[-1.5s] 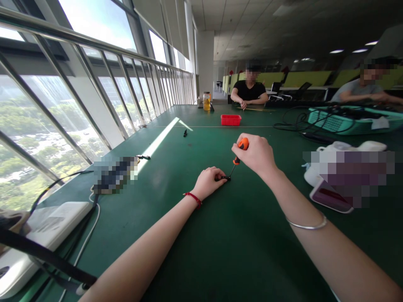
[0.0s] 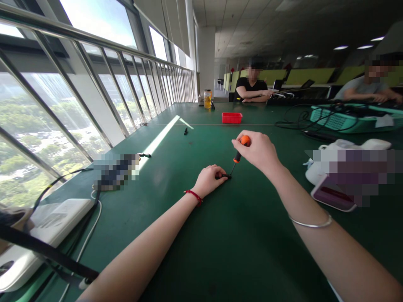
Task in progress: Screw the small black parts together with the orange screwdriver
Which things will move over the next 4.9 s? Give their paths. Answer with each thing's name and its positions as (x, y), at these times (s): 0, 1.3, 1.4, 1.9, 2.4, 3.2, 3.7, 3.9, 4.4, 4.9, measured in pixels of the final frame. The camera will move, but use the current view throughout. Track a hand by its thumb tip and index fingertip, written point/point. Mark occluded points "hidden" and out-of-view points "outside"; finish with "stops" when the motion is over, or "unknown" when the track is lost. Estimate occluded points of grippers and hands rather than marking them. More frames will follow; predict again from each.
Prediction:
orange and black screwdriver: (239, 154) (239, 155) (239, 155) (240, 154) (241, 136) (233, 166) (231, 160) (232, 160) (233, 165) (233, 166)
left hand: (227, 179)/(225, 177) (226, 179)/(226, 177) (226, 179)/(226, 177) (226, 179)/(225, 178) (226, 179)/(225, 176) (225, 174)/(227, 174) (226, 171)/(227, 170) stops
right hand: (234, 143)/(239, 147) (236, 144)/(240, 145) (235, 146)/(238, 144) (234, 144)/(237, 153) (236, 135)/(236, 141) (232, 173)/(230, 171) (233, 169)/(228, 167) (233, 169)/(228, 168) (231, 171)/(229, 169) (231, 173)/(229, 170)

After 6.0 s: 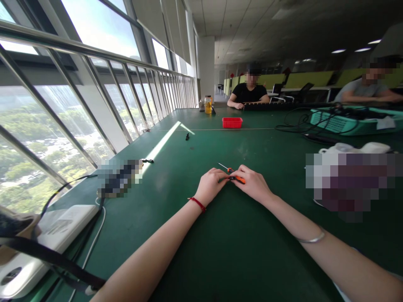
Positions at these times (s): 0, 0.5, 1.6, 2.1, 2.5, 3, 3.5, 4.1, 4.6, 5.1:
orange and black screwdriver: (234, 173) (234, 174) (234, 174) (233, 175) (233, 175) (234, 177) (233, 172) (234, 175) (233, 171) (240, 165)
right hand: (233, 179)/(231, 178) (233, 181)/(231, 179) (233, 181)/(231, 178) (231, 183)/(230, 180) (231, 182)/(231, 180) (231, 181)/(231, 182) (231, 181)/(232, 178) (230, 177)/(231, 180) (233, 175)/(230, 173) (239, 171)/(235, 168)

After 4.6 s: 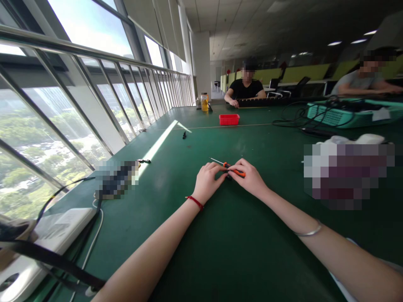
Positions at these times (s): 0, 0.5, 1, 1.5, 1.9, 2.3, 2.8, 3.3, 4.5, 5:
orange and black screwdriver: (230, 168) (237, 162) (237, 164) (235, 165) (235, 166) (235, 166) (235, 168) (234, 165) (241, 167) (238, 172)
small black part assembly: (227, 171) (227, 176) (227, 179) (194, 174) (151, 177) (149, 178) (149, 178) (150, 178) (215, 176) (216, 176)
left hand: (226, 174)/(226, 171) (225, 178)/(225, 178) (227, 183)/(228, 182) (195, 177)/(197, 177) (154, 177)/(153, 178) (147, 177)/(145, 177) (149, 177)/(146, 177) (152, 178)/(150, 177) (216, 177)/(219, 175) (218, 178)/(220, 176)
right hand: (230, 172)/(227, 170) (236, 168)/(232, 165) (238, 170)/(234, 166) (237, 172)/(232, 167) (237, 174)/(231, 167) (237, 174)/(231, 168) (237, 175)/(231, 168) (235, 171)/(231, 166) (236, 168)/(239, 167) (233, 172)/(237, 172)

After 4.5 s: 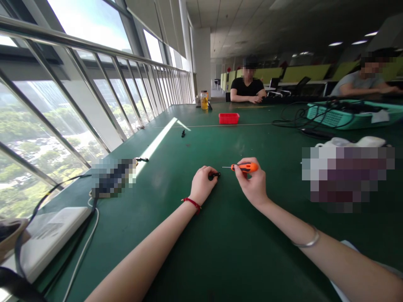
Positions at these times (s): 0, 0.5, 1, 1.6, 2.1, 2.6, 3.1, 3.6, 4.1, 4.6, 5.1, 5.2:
orange and black screwdriver: (241, 168) (238, 173) (238, 173) (236, 175) (235, 177) (235, 177) (236, 176) (235, 177) (236, 177) stops
right hand: (235, 168)/(239, 167) (232, 173)/(236, 173) (232, 173)/(236, 174) (231, 175)/(235, 176) (230, 178)/(234, 178) (230, 178)/(234, 178) (231, 178)/(235, 178) (230, 178)/(234, 179) (229, 176)/(235, 178) (230, 175)/(235, 171) stops

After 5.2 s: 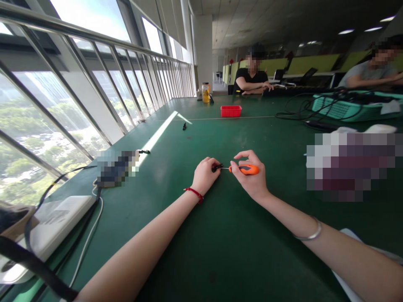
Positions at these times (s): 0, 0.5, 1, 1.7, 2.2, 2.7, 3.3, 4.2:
orange and black screwdriver: (239, 169) (238, 170) (238, 170) (235, 161) (236, 161) (236, 162) (238, 170) (245, 166)
right hand: (231, 165)/(237, 162) (231, 165)/(235, 160) (231, 166)/(234, 163) (233, 166)/(240, 154) (231, 166)/(239, 155) (232, 167)/(239, 154) (231, 167)/(236, 160) (241, 160)/(242, 167)

